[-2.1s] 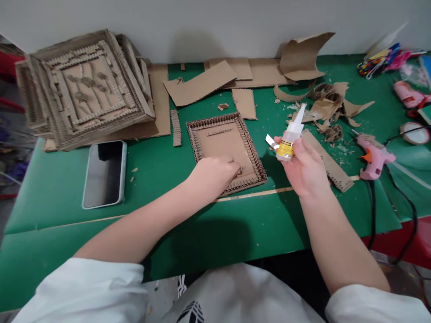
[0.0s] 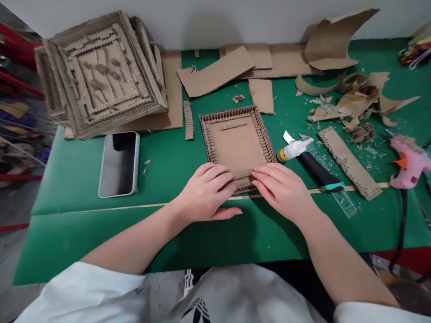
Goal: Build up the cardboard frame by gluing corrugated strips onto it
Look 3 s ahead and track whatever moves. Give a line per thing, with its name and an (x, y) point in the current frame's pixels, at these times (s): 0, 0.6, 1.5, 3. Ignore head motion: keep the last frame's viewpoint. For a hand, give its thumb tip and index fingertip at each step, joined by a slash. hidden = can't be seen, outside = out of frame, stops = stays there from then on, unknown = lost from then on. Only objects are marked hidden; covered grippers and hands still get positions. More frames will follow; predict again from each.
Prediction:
left hand: (240, 210)/(239, 186) (241, 206)/(237, 182) (238, 197)/(236, 177) (244, 208)/(245, 178)
right hand: (256, 182)/(249, 178) (255, 183)/(249, 177) (244, 192)/(245, 176) (263, 178)/(254, 171)

